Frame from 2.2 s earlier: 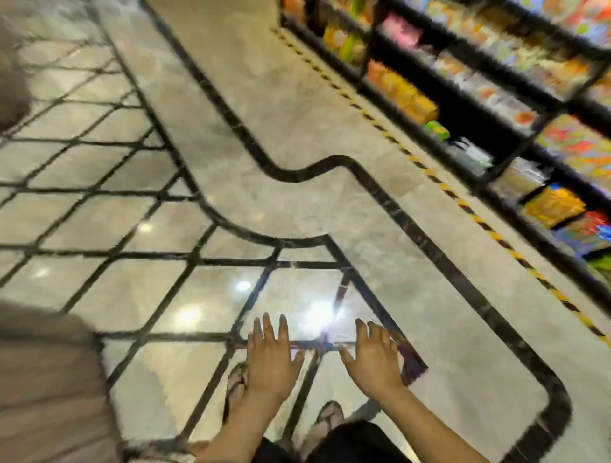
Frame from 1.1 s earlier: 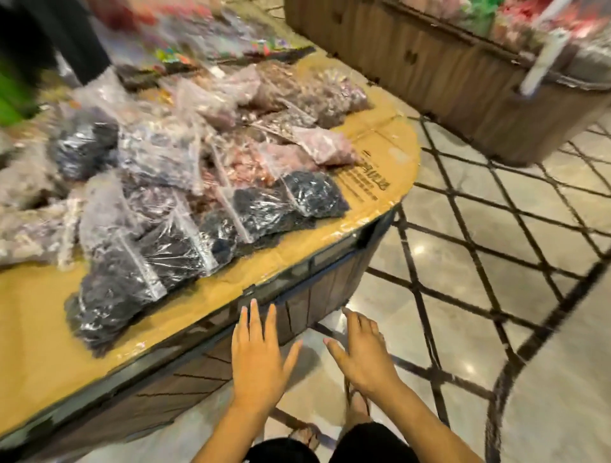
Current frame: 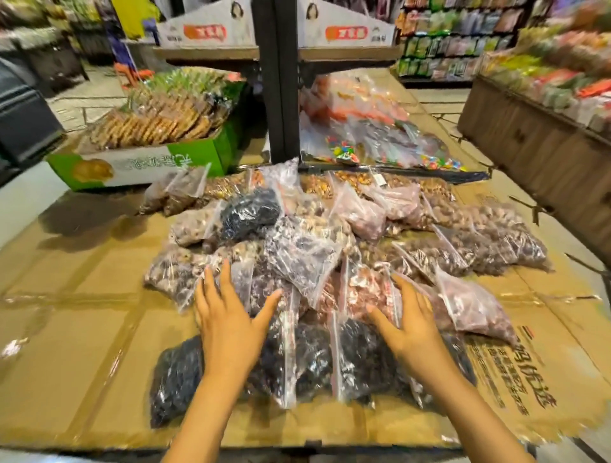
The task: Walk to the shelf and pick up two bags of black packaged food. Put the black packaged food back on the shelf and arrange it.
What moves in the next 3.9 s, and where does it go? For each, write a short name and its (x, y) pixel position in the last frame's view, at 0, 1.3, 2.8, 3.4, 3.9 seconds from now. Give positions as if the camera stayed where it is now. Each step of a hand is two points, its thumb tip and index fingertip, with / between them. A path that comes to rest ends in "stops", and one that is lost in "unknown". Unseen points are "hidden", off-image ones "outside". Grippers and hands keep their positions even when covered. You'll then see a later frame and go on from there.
clear bag of frosted dark dried fruit: (302, 256) (329, 201) (378, 273) (397, 359) (287, 335)
clear bag of frosted dark dried fruit: hidden (287, 214) (202, 189) (196, 311) (205, 306)
left hand: (277, 293)/(224, 261) (301, 205)/(304, 221) (173, 149)/(167, 183) (170, 279)/(184, 303) (187, 280)/(200, 294)
right hand: (367, 305)/(390, 271) (307, 197)/(312, 225) (372, 246)/(411, 266) (392, 334)/(403, 349) (275, 299)/(296, 331)

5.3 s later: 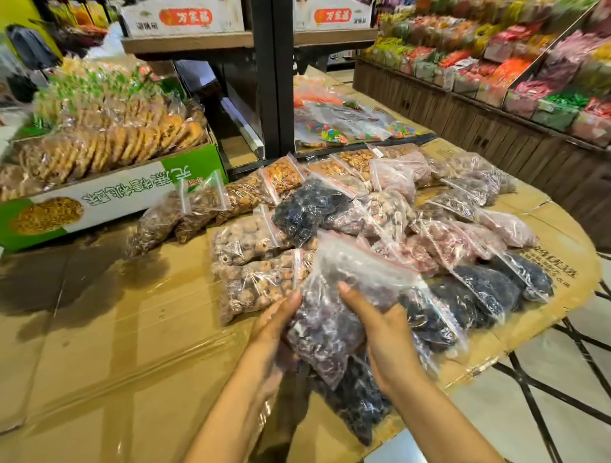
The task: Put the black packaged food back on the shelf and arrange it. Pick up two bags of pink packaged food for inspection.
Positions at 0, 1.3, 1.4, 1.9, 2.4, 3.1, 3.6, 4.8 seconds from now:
clear bag of frosted dark dried fruit: (339, 305) (290, 334) (293, 333) (282, 328) stops
clear bag of pink dried fruit: (393, 179) (393, 179) (393, 179) (393, 179) (393, 179) (393, 179) (399, 182) (542, 194)
clear bag of pink dried fruit: (412, 167) (412, 167) (412, 167) (412, 167) (412, 167) (412, 167) (402, 166) (558, 189)
left hand: (313, 296)/(318, 294) (305, 367)/(269, 308) (311, 370)/(269, 307) (352, 278)/(302, 234) (469, 238)/(423, 210) (427, 182)/(380, 170) (403, 172)/(378, 185) (543, 170)/(506, 181)
right hand: (335, 288)/(348, 288) (345, 286)/(346, 297) (349, 290)/(350, 301) (409, 260)/(410, 258) (538, 247)/(544, 233) (484, 200)/(484, 188) (407, 165)/(411, 168) (554, 185)/(554, 187)

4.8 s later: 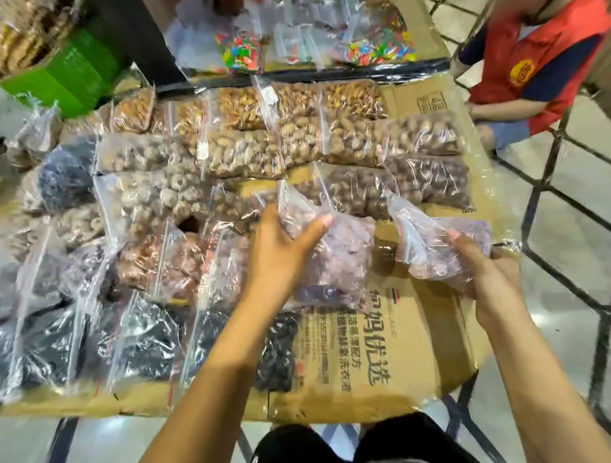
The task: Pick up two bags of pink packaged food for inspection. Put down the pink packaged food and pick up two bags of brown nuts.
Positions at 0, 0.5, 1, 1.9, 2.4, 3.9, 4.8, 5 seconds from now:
clear bag of pink dried fruit: (332, 253) (375, 260) (388, 265) (353, 252) (370, 255) (368, 264) (380, 266) (380, 266)
clear bag of pink dried fruit: (441, 244) (453, 259) (445, 258) (443, 260) (419, 260) (410, 257) (419, 248) (419, 248)
clear bag of round brown nuts: (145, 153) (145, 153) (145, 153) (145, 153) (145, 153) (145, 153) (153, 154) (166, 161)
clear bag of round brown nuts: (153, 200) (153, 200) (153, 200) (153, 200) (153, 200) (153, 200) (137, 202) (154, 209)
left hand: (335, 211)/(303, 206) (374, 233)/(346, 227) (391, 225)/(338, 204) (407, 233)/(415, 244) (384, 255)/(347, 217) (367, 269)/(338, 231) (134, 144)/(118, 134) (161, 151)/(148, 155)
right hand: (452, 233)/(453, 236) (468, 246)/(467, 241) (458, 250)/(454, 244) (441, 271)/(473, 235) (423, 304)/(429, 225) (388, 292)/(411, 223) (126, 210)/(173, 167) (178, 205)/(176, 172)

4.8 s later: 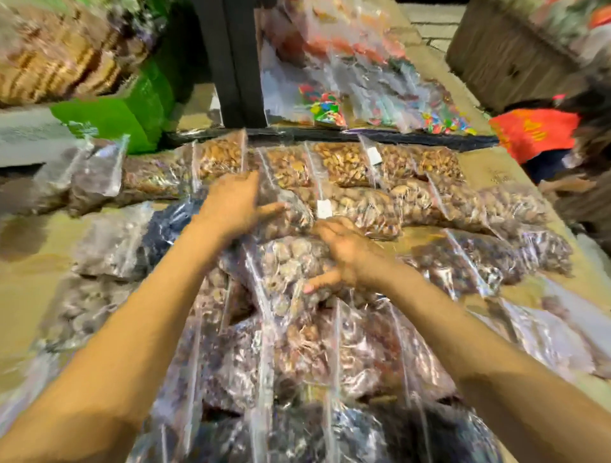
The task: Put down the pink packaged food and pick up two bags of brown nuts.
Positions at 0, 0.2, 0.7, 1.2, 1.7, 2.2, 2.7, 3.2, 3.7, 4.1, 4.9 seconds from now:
clear bag of round brown nuts: (282, 212) (280, 215) (280, 191) (263, 206) outside outside outside outside outside outside outside
clear bag of round brown nuts: (291, 272) (290, 277) (294, 274) (408, 290) (378, 390) outside outside outside outside outside outside
left hand: (285, 204)/(255, 190) (305, 211)/(268, 211) (295, 178)/(262, 165) (268, 174)/(235, 174) outside/(144, 406) outside outside outside outside outside outside
right hand: (296, 286)/(312, 229) (320, 271)/(315, 235) (299, 293)/(321, 254) (407, 331)/(436, 290) (389, 434)/(406, 383) outside outside outside outside outside outside

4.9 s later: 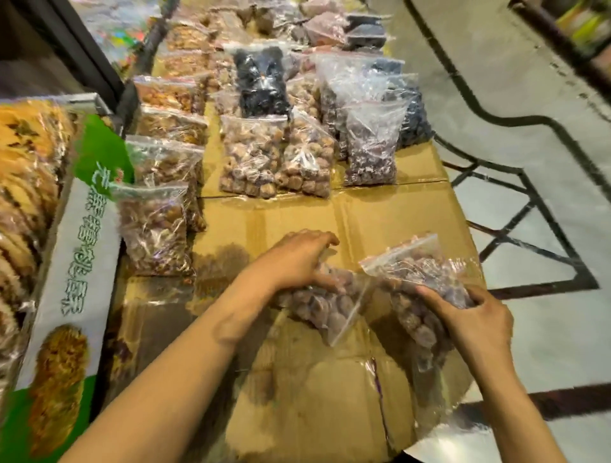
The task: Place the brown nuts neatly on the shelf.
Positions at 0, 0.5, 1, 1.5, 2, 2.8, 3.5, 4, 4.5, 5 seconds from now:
clear bag of round brown nuts: (323, 298) (301, 295) (230, 184) (244, 184) (244, 180) (255, 206) stops
clear bag of round brown nuts: (422, 296) (412, 307) (327, 186) (305, 184) stops
clear bag of black dried fruit: (260, 81) (260, 81) (260, 81) (260, 81) (260, 81) (260, 81) (260, 81) (260, 81) (260, 81) (251, 72)
clear bag of frosted purple dried fruit: (299, 63) (299, 63) (299, 63) (299, 63) (299, 63) (299, 63) (299, 63) (299, 63) (299, 63) (275, 56)
left hand: (346, 292)/(338, 243) (327, 294)/(287, 282) (226, 156)/(211, 175) (247, 161)/(232, 189) (262, 185)/(221, 194) (367, 273)/(314, 262) (389, 142)/(344, 146) (384, 86)/(335, 101) (325, 40)/(279, 34) (282, 57)/(236, 67)
right hand: (415, 285)/(438, 289) (411, 295)/(429, 306) (327, 168)/(342, 198) (295, 181)/(328, 180) (349, 240)/(389, 228) (413, 266)/(419, 228) (428, 124)/(419, 104) (393, 60)/(380, 43) (328, 32)/(308, 19) (301, 42)/(263, 56)

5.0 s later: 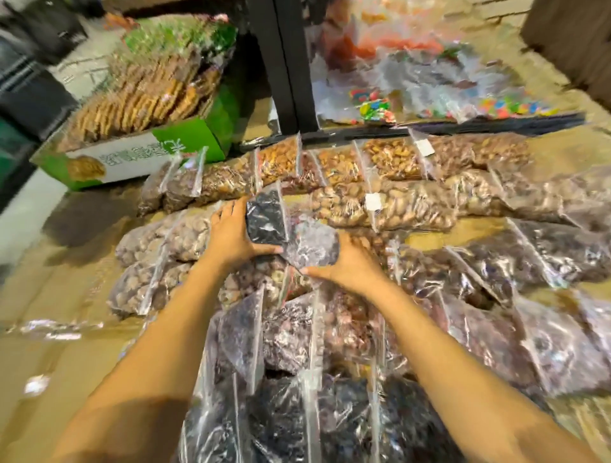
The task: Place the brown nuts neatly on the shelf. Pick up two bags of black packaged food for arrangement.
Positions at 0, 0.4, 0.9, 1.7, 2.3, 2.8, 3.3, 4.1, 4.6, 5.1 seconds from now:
clear bag of frosted dark dried fruit: (146, 370) (146, 370) (146, 370) (146, 370) (146, 370) (146, 370) (146, 370) (146, 370) (153, 354) (123, 346)
clear bag of black dried fruit: (265, 218) (258, 213) (99, 258) (14, 403) outside outside (152, 450) (151, 438) stops
clear bag of frosted purple dried fruit: (311, 244) (307, 239) (296, 237) (102, 368) (95, 368) (97, 370) (97, 370) (97, 370) (110, 362) (122, 349)
left hand: (286, 249)/(248, 198) (281, 237)/(250, 212) (103, 302)/(90, 246) (12, 429)/outside outside outside/(125, 433) outside/(113, 449) outside/(85, 430) (76, 415)/(107, 323) (95, 393)/(112, 317)
right hand: (295, 269)/(336, 234) (295, 266)/(336, 229) (267, 251)/(327, 259) (58, 406)/(88, 327) (34, 396)/(90, 329) (184, 393)/(222, 362) (235, 444)/(250, 437) outside/(242, 448) (145, 358)/(162, 366) (126, 329)/(106, 350)

